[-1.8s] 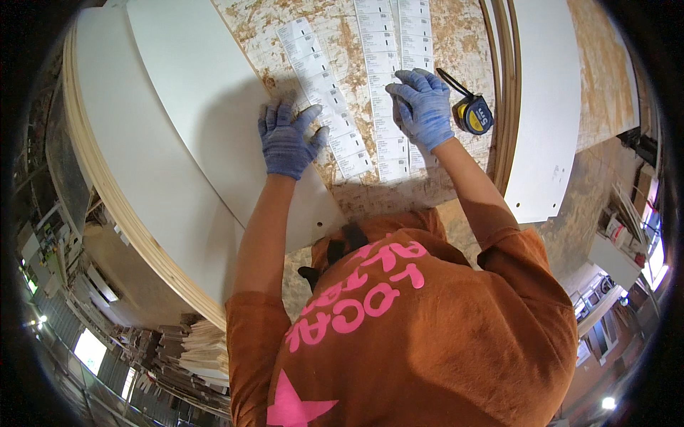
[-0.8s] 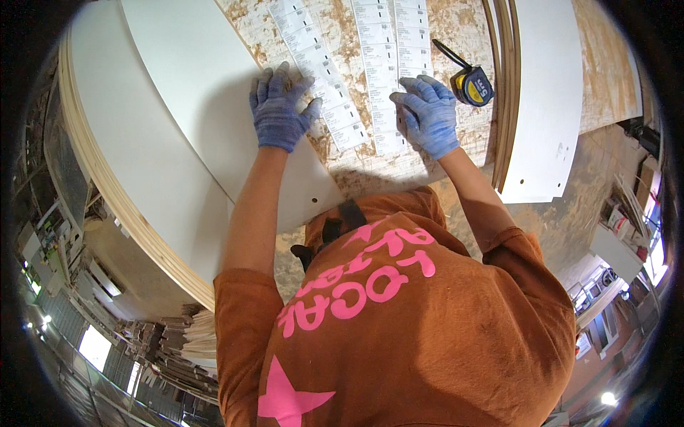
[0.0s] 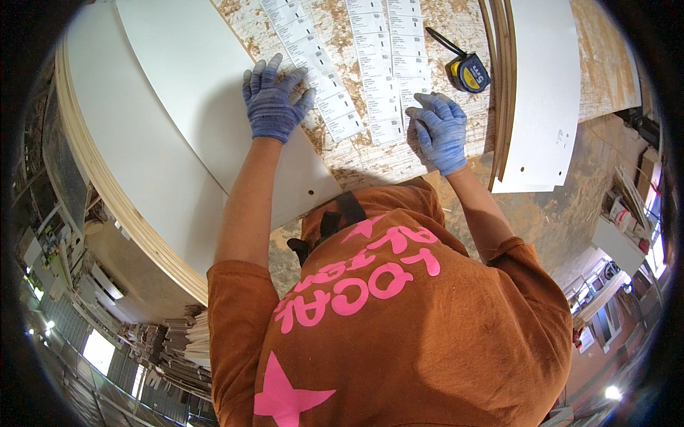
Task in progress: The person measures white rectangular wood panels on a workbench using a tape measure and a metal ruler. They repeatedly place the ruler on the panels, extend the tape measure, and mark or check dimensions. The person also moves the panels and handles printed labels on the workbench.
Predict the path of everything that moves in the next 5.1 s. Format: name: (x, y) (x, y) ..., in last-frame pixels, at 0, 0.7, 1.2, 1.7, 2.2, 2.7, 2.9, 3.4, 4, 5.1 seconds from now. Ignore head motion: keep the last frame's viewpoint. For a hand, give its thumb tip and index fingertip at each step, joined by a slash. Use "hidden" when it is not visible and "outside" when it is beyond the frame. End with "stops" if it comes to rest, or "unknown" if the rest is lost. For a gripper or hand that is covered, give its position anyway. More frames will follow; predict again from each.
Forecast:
short strip of printed labels: (405, 15) (405, 15) (405, 15) (405, 15) (405, 15) (405, 15) (405, 15) outside outside (432, 10)
right hand: (420, 122)/(413, 112) (432, 124)/(430, 114) (429, 126)/(428, 116) (430, 125)/(429, 112) (442, 100)/(444, 87) (399, 80)/(413, 56) (401, 79)/(410, 59) (399, 79)/(411, 57) (435, 64)/(436, 57) (450, 82)/(451, 72)

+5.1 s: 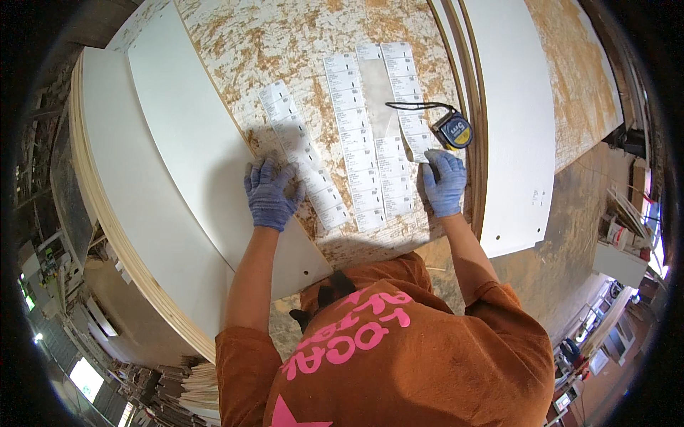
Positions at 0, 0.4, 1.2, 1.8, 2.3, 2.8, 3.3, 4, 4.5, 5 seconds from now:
short strip of printed labels: (408, 98) (409, 91) (409, 90) (411, 91) (413, 80) stops
right hand: (428, 164)/(428, 155) (426, 159)/(428, 150) (422, 162)/(424, 153) (423, 161)/(425, 153) (392, 129)/(387, 115) (353, 80)/(346, 72) (349, 81)/(347, 72) (354, 94)/(350, 87) (360, 114)/(354, 106) (365, 130)/(356, 123)

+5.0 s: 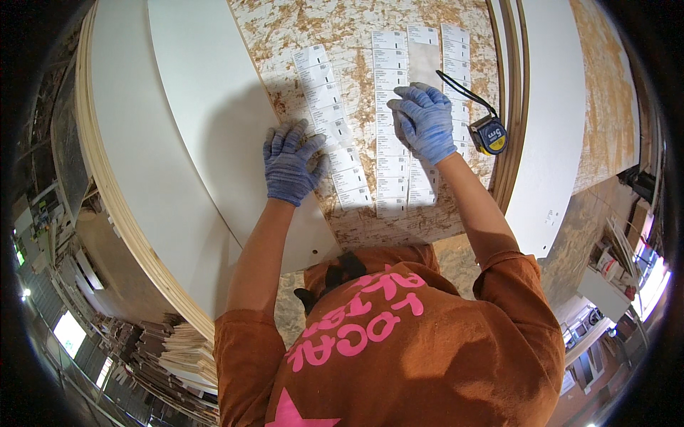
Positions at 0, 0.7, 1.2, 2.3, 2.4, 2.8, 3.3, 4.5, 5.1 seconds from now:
blue and yellow tape measure: (488, 136) (488, 136) (488, 136) (480, 117) (479, 113) (481, 115) (459, 134) (347, 268) (349, 272)
left hand: (320, 158)/(318, 141) (320, 157)/(318, 143) (320, 156)/(317, 142) (344, 178)/(336, 158) (338, 213)/(330, 194) (238, 316)/(223, 315) (296, 280)/(281, 271) (354, 287)/(345, 259) (329, 276)/(327, 263)
right hand: (401, 114)/(393, 105) (402, 115)/(393, 104) (396, 106)/(392, 89) (468, 117)/(476, 93) (470, 114)/(476, 93) (476, 112)/(482, 94) (457, 124)/(472, 107) (349, 255)/(346, 242) (343, 279)/(345, 250)

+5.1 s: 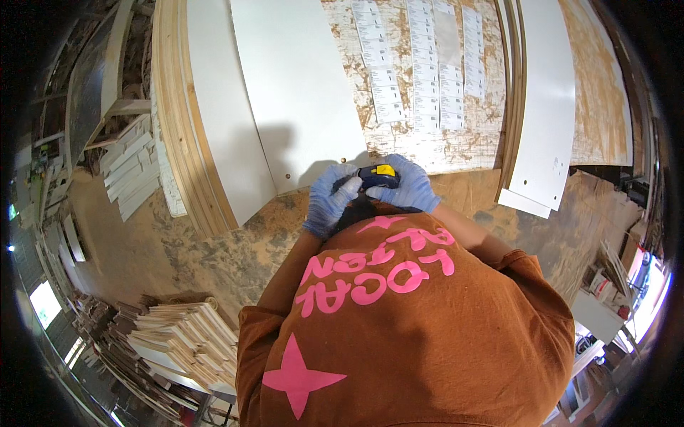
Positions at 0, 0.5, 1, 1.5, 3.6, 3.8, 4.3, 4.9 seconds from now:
blue and yellow tape measure: (379, 176) (376, 188) (389, 187) (427, 152) (422, 129) (420, 120) (411, 101) (409, 98)
white wood panel with drilled holes: (291, 57) (291, 57) (291, 57) (284, 48) (292, 32) (297, 31) stops
left hand: (357, 182)/(355, 172) (360, 190)/(354, 190) (352, 172)/(348, 170) (290, 142)/(262, 139) (293, 126)/(266, 127) (290, 124)/(264, 122) (285, 121)/(276, 116) (287, 119)/(277, 115)
right hand: (369, 194)/(373, 167) (370, 203)/(373, 174) (369, 181)/(362, 173) (405, 143)/(408, 144) (397, 113)/(394, 117) (397, 108)/(400, 112) (385, 90)/(389, 91) (385, 89)/(389, 92)

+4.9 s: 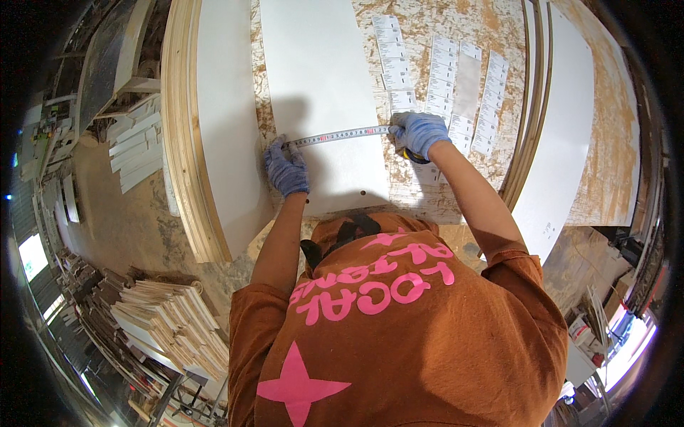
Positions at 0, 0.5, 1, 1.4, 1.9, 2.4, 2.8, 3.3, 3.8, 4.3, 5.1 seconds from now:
blue and yellow tape measure: (414, 148) (411, 148) (414, 163) (408, 200) (409, 208) (392, 212) (395, 221) (392, 210) (389, 215) (389, 211) (414, 225)
left hand: (292, 144)/(283, 138) (291, 144)/(282, 139) (290, 144)/(280, 139) (287, 146)/(270, 141) (292, 143)/(267, 139) (286, 135)/(272, 127) (316, 153)/(309, 135) (326, 180)/(319, 156) (325, 186)/(320, 160) (319, 190)/(312, 164) (325, 196)/(315, 168)
right hand: (393, 131)/(397, 132) (392, 132)/(396, 130) (394, 145)/(403, 146) (384, 178)/(391, 181) (388, 179)/(387, 191) (378, 180)/(379, 190) (397, 187)/(400, 185) (395, 184)/(401, 182) (389, 187)/(395, 182) (383, 188)/(388, 180) (397, 194)/(396, 192)

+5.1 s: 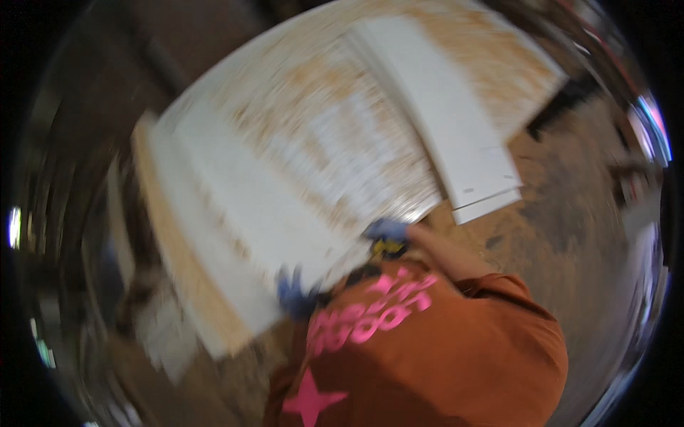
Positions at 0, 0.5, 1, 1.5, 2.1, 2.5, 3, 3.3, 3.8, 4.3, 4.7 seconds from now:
blue and yellow tape measure: (387, 247) (390, 240) (411, 228) (420, 216) (422, 217) (421, 217) (421, 218) (419, 218) (416, 181) (416, 181) hidden
white wood panel with drilled holes: (254, 203) (254, 203) (254, 203) (254, 203) (254, 203) (254, 203) (254, 203) (254, 203) (236, 191) (255, 182) (311, 169)
left hand: (319, 281)/(298, 266) (318, 283)/(302, 275) (306, 286)/(304, 276) (314, 283)/(303, 278) (315, 284)/(305, 278) (313, 287)/(303, 279) (312, 287)/(303, 279) (316, 287)/(304, 280) (297, 282)/(278, 282) (301, 259)/(306, 256) (342, 212)/(348, 201)
right hand: (360, 238)/(362, 239) (368, 230)/(370, 235) (394, 211)/(398, 215) (412, 194)/(415, 197) (416, 197)/(418, 196) (415, 196)/(418, 195) (414, 198)/(419, 198) (413, 199)/(418, 200) (347, 240)/(348, 226) (370, 191)/(367, 190) (447, 220)/(439, 198)

